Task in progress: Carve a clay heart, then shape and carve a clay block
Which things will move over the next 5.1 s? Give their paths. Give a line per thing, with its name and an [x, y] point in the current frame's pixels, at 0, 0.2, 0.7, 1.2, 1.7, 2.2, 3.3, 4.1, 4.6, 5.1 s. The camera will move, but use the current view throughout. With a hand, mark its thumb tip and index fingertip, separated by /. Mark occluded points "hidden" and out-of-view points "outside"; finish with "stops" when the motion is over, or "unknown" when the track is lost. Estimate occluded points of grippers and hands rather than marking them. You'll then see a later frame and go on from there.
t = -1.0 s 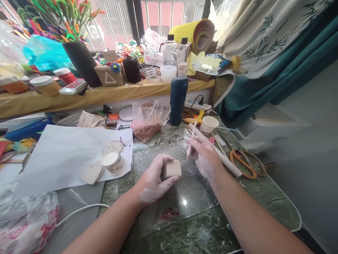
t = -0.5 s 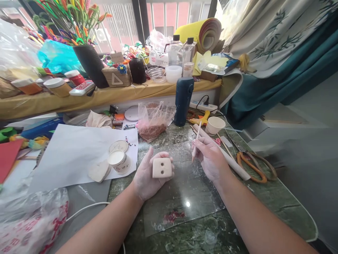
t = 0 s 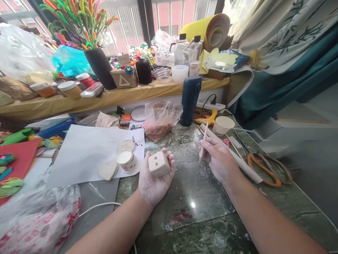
beige clay dice block: [159, 164] [162, 158] [187, 172] [186, 173] stops
wooden carving stick: [203, 143] [204, 142] [205, 141] [197, 149] [194, 150] [188, 152] [183, 154] [183, 159] stops
left hand: [152, 153]/[162, 150] [155, 151]/[166, 148] [192, 184]/[193, 163] [191, 184]/[189, 162] [191, 183]/[188, 155] [190, 180]/[191, 156] [191, 180]/[189, 164] stops
right hand: [200, 139]/[202, 148] [201, 139]/[202, 145] [204, 145]/[198, 142] [194, 157]/[188, 150] [192, 159]/[184, 148] [187, 161]/[177, 149] [179, 163]/[179, 163] [183, 166]/[173, 163] [182, 164]/[173, 164] [180, 165]/[178, 170]

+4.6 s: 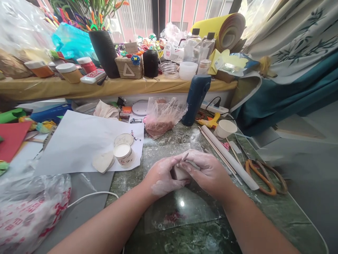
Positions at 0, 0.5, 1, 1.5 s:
wooden carving stick: [183, 159] [184, 158] [183, 158] [199, 149]
right hand: [182, 164]/[173, 163] [180, 165]/[177, 169] [179, 165]/[179, 166] [197, 154]/[191, 148]

